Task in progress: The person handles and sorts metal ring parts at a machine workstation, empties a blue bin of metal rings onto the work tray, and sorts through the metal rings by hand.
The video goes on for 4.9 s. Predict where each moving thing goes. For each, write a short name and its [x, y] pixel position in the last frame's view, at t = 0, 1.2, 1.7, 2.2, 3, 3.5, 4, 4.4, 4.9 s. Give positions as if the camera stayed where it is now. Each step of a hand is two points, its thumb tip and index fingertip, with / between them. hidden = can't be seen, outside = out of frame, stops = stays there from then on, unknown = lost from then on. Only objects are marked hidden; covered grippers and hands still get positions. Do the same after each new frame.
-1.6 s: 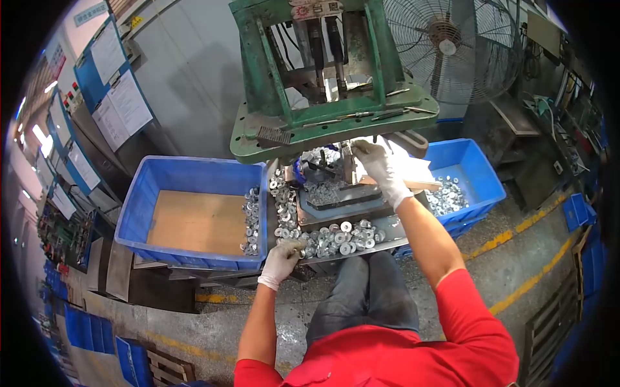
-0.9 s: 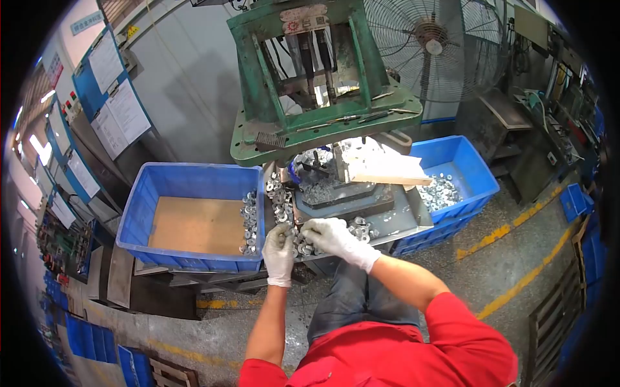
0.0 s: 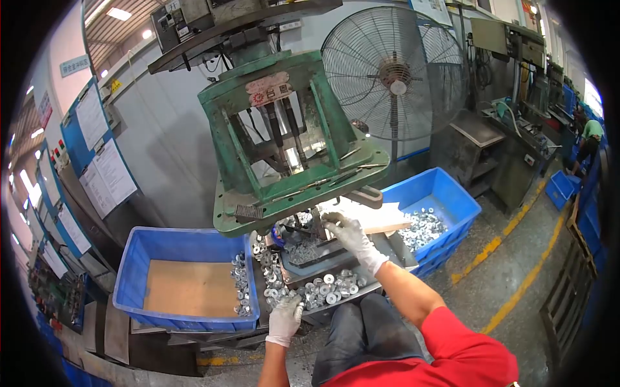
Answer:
small metal ring: [299, 302] [313, 262] [326, 221] hidden hidden hidden hidden hidden hidden
small metal ring: hidden hidden [302, 302] [295, 297] [334, 249] [326, 221] hidden hidden hidden
small metal ring: hidden hidden hidden hidden hidden hidden [284, 286] [309, 284] [319, 279]
left hand: [299, 306]/[298, 299] [303, 304]/[299, 295] [299, 303]/[303, 299] [292, 296]/[295, 294] [281, 292]/[275, 286] [277, 294]/[274, 284] [290, 289]/[284, 278] [313, 287]/[306, 277] [322, 285]/[316, 275]
right hand: [326, 227]/[326, 217] [314, 264]/[314, 262] [326, 223]/[327, 217] [321, 237]/[321, 232] [337, 248]/[335, 245] [325, 222]/[327, 215] [309, 260]/[306, 254] [313, 279]/[310, 275] [320, 282]/[321, 277]

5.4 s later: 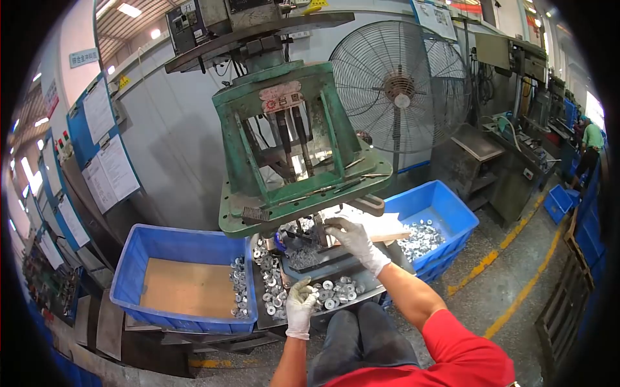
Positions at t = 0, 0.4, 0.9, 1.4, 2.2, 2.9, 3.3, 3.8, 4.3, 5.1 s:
small metal ring: [315, 293] [310, 291] [310, 289] [332, 269] [326, 219] hidden hidden hidden hidden hidden
small metal ring: hidden hidden hidden hidden [305, 294] [318, 288] [327, 259] [329, 228] hidden hidden
small metal ring: hidden hidden hidden hidden hidden hidden hidden hidden [281, 300] [322, 279]
left hand: [317, 295]/[308, 280] [312, 294]/[301, 278] [311, 294]/[295, 275] [286, 306]/[284, 299] [305, 297]/[302, 292] [317, 292]/[311, 284] [302, 303]/[299, 299] [295, 314]/[294, 311] [289, 306]/[283, 294] [321, 294]/[315, 277]
right hand: [328, 233]/[327, 222] [327, 220]/[327, 211] [316, 285]/[311, 277] [333, 273]/[334, 270] [327, 219]/[328, 213] [321, 288]/[317, 286] [326, 261]/[325, 260] [330, 230]/[330, 223] [329, 226]/[330, 218] [324, 281]/[324, 273]

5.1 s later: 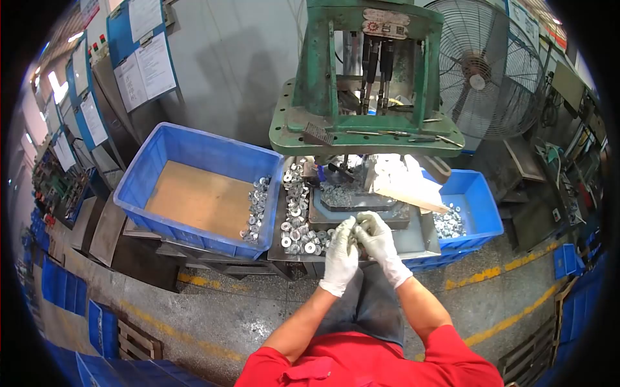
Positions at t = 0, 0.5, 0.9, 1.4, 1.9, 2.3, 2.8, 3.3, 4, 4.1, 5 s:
small metal ring: [356, 225] [379, 174] hidden hidden hidden hidden hidden hidden hidden hidden hidden
small metal ring: hidden hidden [312, 251] [311, 242] [338, 222] [389, 171] hidden hidden hidden hidden hidden
small metal ring: hidden hidden hidden hidden hidden hidden [313, 236] [329, 230] [383, 174] [379, 174] hidden
small metal ring: hidden hidden hidden hidden hidden hidden hidden hidden [329, 240] [330, 236] [335, 226]
left hand: [350, 241]/[351, 221] [313, 252]/[308, 246] [315, 251]/[308, 247] [314, 248]/[311, 244] [312, 236]/[312, 231] [318, 250]/[315, 248] [314, 235]/[314, 240] [324, 229]/[327, 233] [331, 246]/[328, 239] [331, 242]/[330, 236] [323, 229]/[329, 220]
right hand: [356, 228]/[358, 220] [381, 178]/[383, 169] [378, 164]/[377, 158] [338, 232]/[333, 226] [336, 223]/[335, 217] [390, 175]/[390, 167] [379, 166]/[381, 161] [339, 235]/[340, 226] [384, 176]/[385, 169] [379, 176]/[379, 170] [342, 227]/[339, 220]

